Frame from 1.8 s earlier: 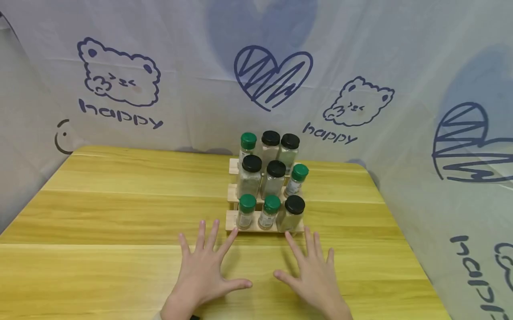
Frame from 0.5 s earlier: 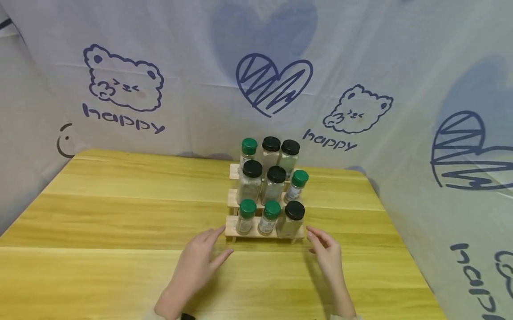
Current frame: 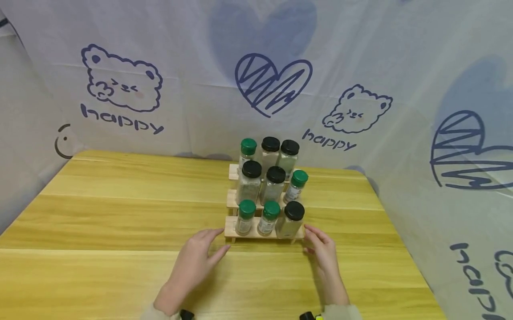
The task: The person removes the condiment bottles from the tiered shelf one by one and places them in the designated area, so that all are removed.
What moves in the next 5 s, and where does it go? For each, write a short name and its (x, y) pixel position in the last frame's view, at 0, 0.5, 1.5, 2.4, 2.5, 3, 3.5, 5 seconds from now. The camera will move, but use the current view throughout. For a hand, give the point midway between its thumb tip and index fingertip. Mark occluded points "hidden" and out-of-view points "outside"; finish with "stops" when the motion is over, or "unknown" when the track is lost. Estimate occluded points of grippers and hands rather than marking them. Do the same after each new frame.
small green-capped spice bottle: (245, 218) (245, 218) (245, 218) (245, 217) (246, 217) (245, 217) (238, 215) (207, 200)
left hand: (226, 234) (226, 232) (229, 225) (245, 211) (247, 211) (247, 212) (240, 209) (210, 195)

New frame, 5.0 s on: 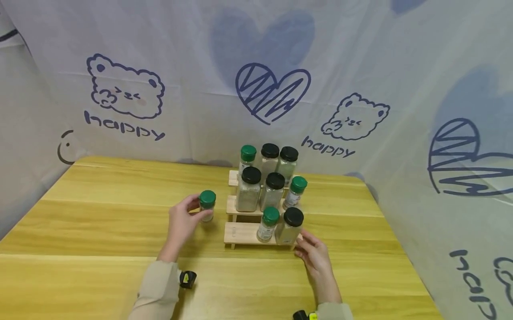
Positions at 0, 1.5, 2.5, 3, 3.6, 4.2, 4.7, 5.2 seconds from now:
left hand: (210, 201) (215, 194) (200, 196) (207, 195) (230, 201) (259, 211) (269, 214) (272, 214)

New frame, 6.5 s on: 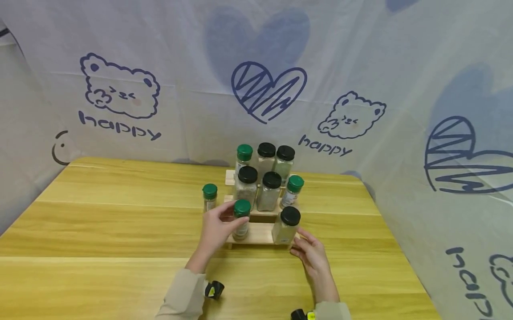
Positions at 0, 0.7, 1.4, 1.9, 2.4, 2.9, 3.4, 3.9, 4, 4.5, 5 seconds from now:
small green-capped spice bottle: (241, 219) (221, 214) (201, 211) (192, 206) (192, 200) stops
left hand: (244, 207) (225, 202) (204, 201) (196, 196) (196, 190) (195, 189) (192, 190) (185, 193) (186, 193) (197, 194) (226, 199)

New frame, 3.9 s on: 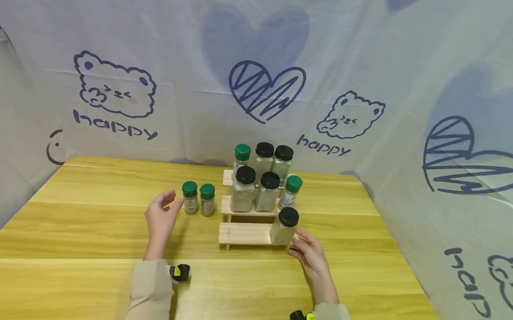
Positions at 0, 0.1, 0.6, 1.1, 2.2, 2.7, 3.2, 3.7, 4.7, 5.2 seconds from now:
black-capped glass jar of tan spice: (285, 226) (285, 226) (285, 226) (285, 226) (285, 226) (285, 226) (284, 226) (277, 225) (253, 218) (239, 213)
left hand: (182, 193) (184, 194) (195, 195) (224, 200) (279, 216) (283, 217) (283, 217) (276, 216) (252, 209) (238, 203)

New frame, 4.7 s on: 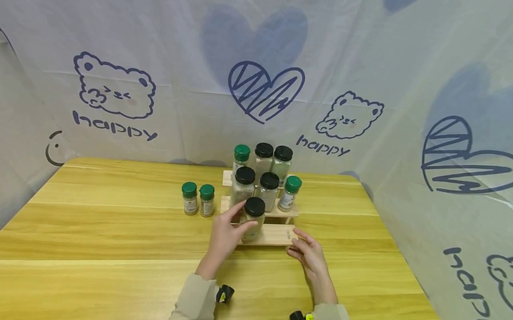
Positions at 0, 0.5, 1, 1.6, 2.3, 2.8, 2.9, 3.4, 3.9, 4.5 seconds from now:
black-capped glass jar of tan spice: (252, 219) (239, 213) (229, 213) (209, 210) (199, 209) (185, 206) (181, 206) (167, 204) (167, 198) (170, 196)
left hand: (251, 209) (238, 204) (229, 205) (208, 202) (198, 200) (184, 200) (181, 200) (167, 197) (166, 190) (169, 188)

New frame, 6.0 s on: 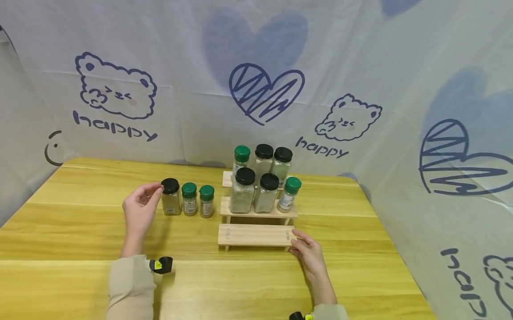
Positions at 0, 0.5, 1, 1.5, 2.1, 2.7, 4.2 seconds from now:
black-capped glass jar of pale seasoning: (243, 190) (243, 190) (243, 190) (243, 190) (243, 190) (242, 190) (218, 195)
left hand: (164, 186) (179, 187) (205, 186) (231, 185) (242, 182) (241, 183) (216, 189)

